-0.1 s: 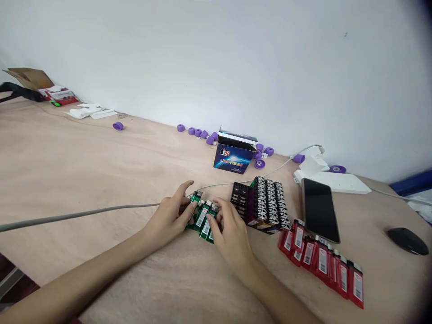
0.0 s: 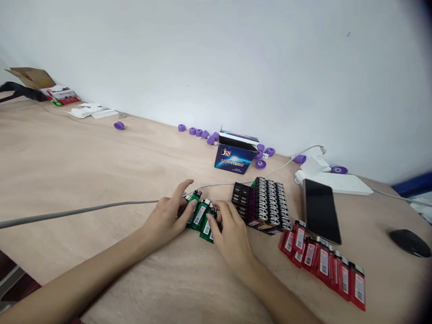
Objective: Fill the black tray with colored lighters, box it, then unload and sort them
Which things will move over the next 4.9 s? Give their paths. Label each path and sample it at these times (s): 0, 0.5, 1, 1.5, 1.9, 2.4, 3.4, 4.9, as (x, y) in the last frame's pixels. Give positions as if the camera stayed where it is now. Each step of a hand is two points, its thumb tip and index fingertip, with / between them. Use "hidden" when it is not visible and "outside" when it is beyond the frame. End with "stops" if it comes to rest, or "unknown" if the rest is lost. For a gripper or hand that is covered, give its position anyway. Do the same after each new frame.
bunch of green lighters: (190, 204) (177, 199) (172, 202) (173, 198) stops
bunch of green lighters: (209, 223) (210, 225) (206, 219) (207, 216) (228, 223) stops
left hand: (194, 201)/(194, 181) (185, 202)/(190, 190) (176, 238)/(188, 212) (178, 221)/(185, 202) (197, 269)/(194, 277) (269, 316)/(254, 307) (259, 220)/(260, 216) (262, 206)/(258, 207)
right hand: (212, 212)/(209, 204) (202, 241)/(205, 212) (202, 234)/(202, 203) (198, 230)/(200, 197) (211, 262)/(205, 236) (262, 298)/(262, 292) (259, 281)/(254, 285) (275, 235)/(247, 235)

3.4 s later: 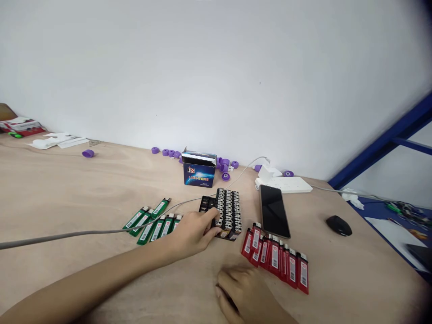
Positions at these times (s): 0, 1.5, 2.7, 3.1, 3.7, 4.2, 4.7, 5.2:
bunch of purple lighters: hidden (210, 261) (207, 264) (206, 264) (206, 263) (204, 257) (208, 265) (285, 272)
left hand: (217, 228)/(217, 224) (213, 213)/(210, 215) (218, 221)/(220, 203) (219, 223)/(216, 204) (218, 218)/(219, 207) (212, 236)/(214, 222) (223, 266)/(218, 248) (220, 224)/(225, 210)
right hand: (223, 290)/(219, 296) (225, 238)/(205, 243) (208, 260)/(202, 251) (208, 260)/(202, 253) (208, 260)/(202, 251) (220, 238)/(203, 240) (214, 246)/(208, 240) (299, 262)/(290, 257)

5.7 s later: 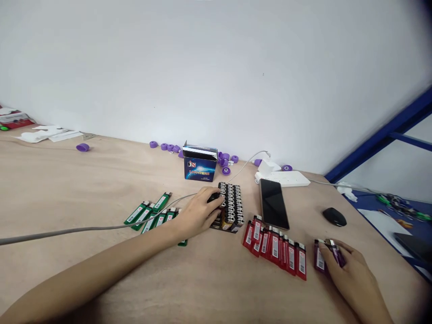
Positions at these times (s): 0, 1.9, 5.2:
bunch of purple lighters: (328, 255) (336, 264) (336, 264)
bunch of purple lighters: hidden (243, 267) (332, 253)
left hand: (218, 209)/(227, 201) (255, 301)/(243, 265) (234, 227)/(247, 232)

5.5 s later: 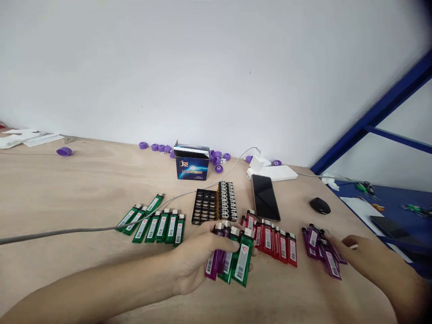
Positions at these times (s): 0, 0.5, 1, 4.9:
bunch of purple and green lighters: (229, 257) (231, 269) (230, 277) hidden
left hand: (243, 250)/(246, 234) (247, 260)/(245, 243) (249, 269)/(248, 251) (224, 221)/(229, 205)
right hand: (324, 230)/(340, 249) (222, 297)/(233, 234) (231, 282)/(228, 240) unknown

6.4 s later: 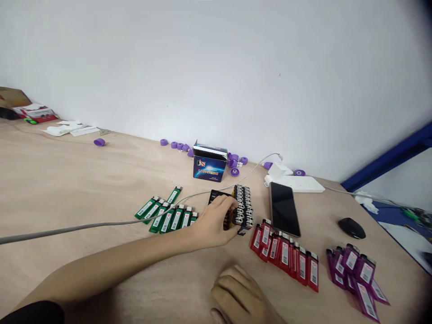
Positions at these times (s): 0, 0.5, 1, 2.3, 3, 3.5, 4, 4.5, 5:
bunch of yellow lighters: (229, 217) (230, 217) (229, 215) (224, 278) (215, 269) stops
left hand: (236, 226)/(238, 211) (238, 228)/(237, 212) (238, 228)/(235, 211) (222, 279)/(229, 251) (199, 259)/(210, 243) (222, 228)/(227, 217) (237, 212)/(245, 203) (238, 212)/(240, 201) (237, 210)/(242, 199)
right hand: (216, 304)/(211, 301) (218, 297)/(211, 298) (219, 296)/(212, 297) (228, 259)/(221, 250) (227, 254)/(222, 243) (233, 257)/(225, 250) (234, 260)/(225, 251) (231, 262)/(223, 252) (229, 264)/(221, 253)

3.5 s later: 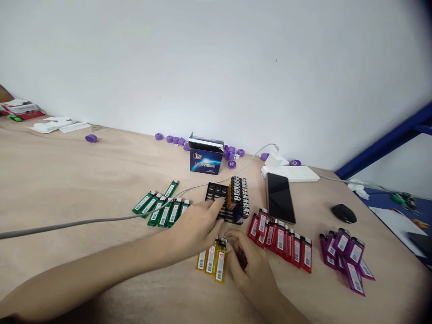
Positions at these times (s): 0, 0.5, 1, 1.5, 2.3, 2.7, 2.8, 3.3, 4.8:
bunch of yellow lighters: hidden hidden hidden hidden (233, 192) (230, 190) (230, 197) (233, 249) (232, 262)
left hand: (219, 220)/(225, 209) (234, 204)/(242, 195) (235, 204)/(237, 194) (234, 202)/(238, 191) (235, 200)/(234, 196) (236, 191)/(233, 186) (239, 200)/(235, 195) (234, 248)/(233, 236) (196, 242)/(206, 227)
right hand: (231, 247)/(223, 241) (232, 250)/(223, 242) (229, 252)/(221, 243) (228, 254)/(219, 244) (228, 255)/(218, 244) (230, 250)/(225, 244) (236, 248)/(233, 237) (235, 248)/(230, 252) (232, 258)/(234, 242)

